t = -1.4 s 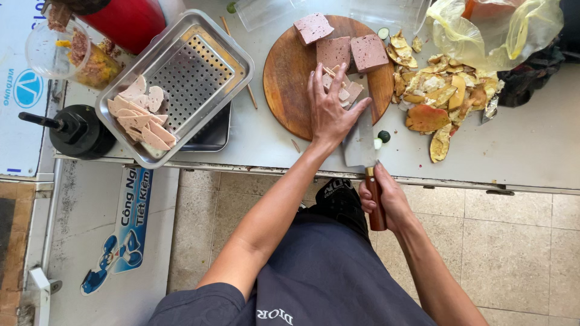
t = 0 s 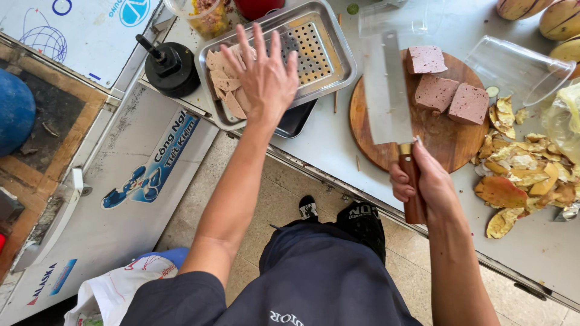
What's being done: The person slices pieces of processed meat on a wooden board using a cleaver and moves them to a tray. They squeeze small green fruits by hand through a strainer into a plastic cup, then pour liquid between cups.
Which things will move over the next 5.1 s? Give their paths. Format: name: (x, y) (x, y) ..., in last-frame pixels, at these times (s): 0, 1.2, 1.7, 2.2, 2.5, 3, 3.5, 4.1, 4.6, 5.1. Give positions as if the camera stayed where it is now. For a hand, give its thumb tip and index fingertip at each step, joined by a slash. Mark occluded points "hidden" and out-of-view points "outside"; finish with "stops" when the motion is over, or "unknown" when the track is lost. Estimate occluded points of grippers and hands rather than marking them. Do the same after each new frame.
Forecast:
cleaver with wooden handle: (394, 113) (454, 143) (427, 163) (418, 176) (418, 152) (417, 177) (416, 174) (417, 172) (415, 151) (415, 154)
bunch of pale meat slices: (251, 65) (264, 81) stops
pink processed meat piece: (426, 60) (400, 132) (401, 148) (406, 143) (406, 138) (404, 147) (404, 144) (407, 143) stops
left hand: (294, 52)/(274, 33) (400, 132)/(395, 114) (406, 158)/(408, 137) (403, 154)/(404, 143) (402, 155)/(404, 140) (403, 153)/(406, 143) (400, 152)/(403, 140) stops
right hand: (418, 134)/(404, 166) (461, 173)/(462, 159) (428, 211)/(440, 192) (429, 224)/(437, 205) (428, 193)/(436, 176) (432, 228)/(438, 210) (431, 223)/(436, 204) (433, 222)/(436, 201) (428, 195)/(433, 178) (428, 195)/(432, 177)

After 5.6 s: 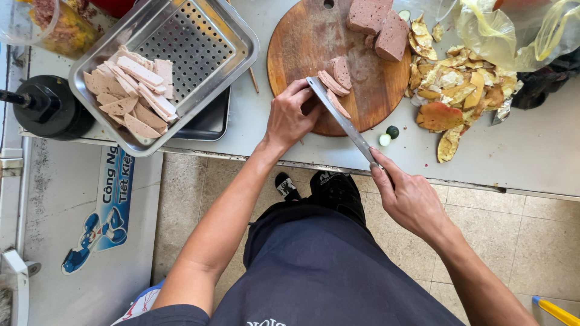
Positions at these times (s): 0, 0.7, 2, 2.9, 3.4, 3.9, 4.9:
cleaver with wooden handle: (347, 126) (340, 122) (342, 126) (337, 110) (338, 117) (326, 100) (359, 124)
left hand: (323, 105)/(320, 89) (319, 104)/(316, 88) (316, 102)/(312, 85) (316, 99)/(310, 85) (315, 99)/(310, 86) (314, 100)/(305, 84) (338, 95)/(344, 90)
right hand: (374, 170)/(376, 152) (366, 161)/(364, 141) (370, 168)/(368, 151) (363, 146)/(359, 137) (363, 151)/(362, 142) (348, 132)/(348, 123) (367, 163)/(378, 136)

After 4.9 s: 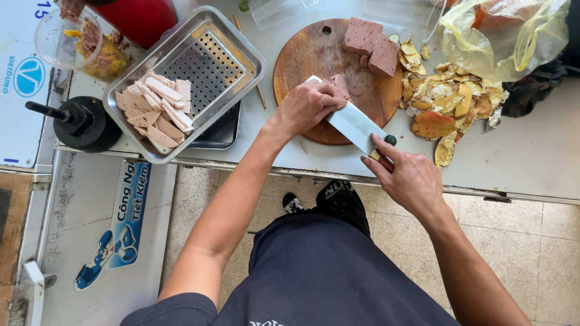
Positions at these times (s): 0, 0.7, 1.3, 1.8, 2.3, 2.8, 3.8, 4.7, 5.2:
cleaver with wooden handle: (355, 128) (383, 144) (337, 144) (211, 90) (346, 56) (435, 78) (340, 118) (333, 105) (339, 123)
pink processed meat piece: (333, 92) (339, 97) (318, 79) (163, 56) (179, 71) stops
pink processed meat piece: (383, 56) (383, 56) (383, 56) (383, 56) (383, 56) (385, 47) (326, 101) (321, 96) (322, 103)
left hand: (336, 103)/(341, 99) (348, 96)/(337, 69) (330, 86)/(326, 60) (169, 48)/(149, 33) (281, 34)/(272, 7) (391, 52)/(375, 47) (326, 118)/(321, 99) (320, 118)/(318, 99) (320, 115)/(317, 103)
right hand: (363, 162)/(373, 139) (403, 172)/(391, 187) (355, 153)/(343, 167) (235, 95)/(240, 120) (375, 91)/(360, 117) (448, 114)/(426, 125) (358, 161)/(366, 139) (354, 143)/(359, 125) (362, 159)/(366, 140)

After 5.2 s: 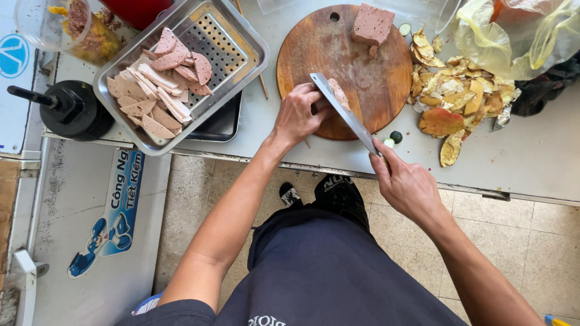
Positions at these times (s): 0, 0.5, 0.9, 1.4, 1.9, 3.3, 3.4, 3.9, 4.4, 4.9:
cleaver with wooden handle: (349, 120) (351, 129) (336, 101) (346, 120) (347, 129) (345, 129) (345, 128) (342, 126) (330, 102) (341, 122)
right hand: (372, 158)/(375, 138) (378, 172)/(381, 153) (362, 139)/(366, 121) (371, 159)/(374, 141) (377, 171)/(379, 153) (376, 170)/(377, 153) (374, 167)/(375, 149) (374, 163)/(373, 146) (360, 139)/(360, 124) (368, 165)/(368, 147)

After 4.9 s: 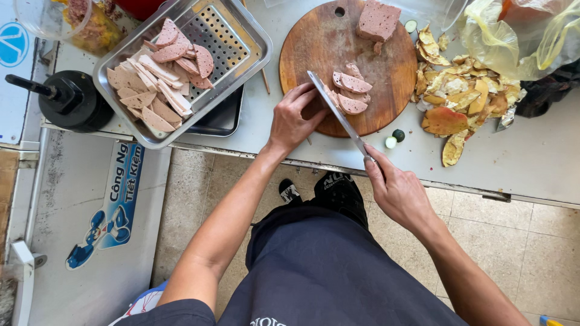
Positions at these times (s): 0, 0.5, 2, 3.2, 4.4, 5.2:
cleaver with wooden handle: (343, 120) (344, 128) (340, 98) (332, 104) (388, 148) (358, 141)
pink processed meat piece: (342, 94) (340, 98) (344, 93) (342, 94) (357, 93) (347, 78)
left hand: (324, 111)/(318, 90) (323, 108)/(319, 91) (321, 105)/(316, 90) (318, 102)/(315, 90) (345, 49)/(344, 46) (363, 85)/(357, 62)
right hand: (369, 164)/(369, 145) (370, 171)/(370, 153) (363, 134)/(359, 128) (358, 142)/(357, 136) (406, 183)/(400, 166) (373, 155)/(356, 161)

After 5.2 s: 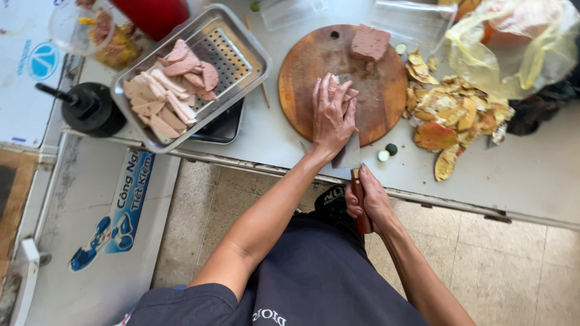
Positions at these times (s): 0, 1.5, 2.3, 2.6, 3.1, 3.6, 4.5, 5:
cleaver with wooden handle: (349, 154) (419, 103) (355, 119) (352, 135) (357, 143) (354, 140) (355, 143) (349, 135)
pink processed meat piece: (339, 95) (199, 77) stops
pink processed meat piece: (370, 43) (379, 45) (339, 118) stops
left hand: (355, 102)/(349, 81) (371, 54)/(396, 51) (345, 133)/(340, 100) (345, 132)/(341, 112) (343, 135)/(339, 111) (344, 134)/(338, 110) (340, 132)/(337, 112) (339, 134)/(336, 112)
right hand: (363, 167)/(348, 173) (431, 140)/(412, 148) (365, 168)/(379, 143) (364, 182)/(376, 162) (372, 188)/(382, 170) (370, 186)/(380, 167) (374, 192)/(380, 176) (368, 177)/(374, 160)

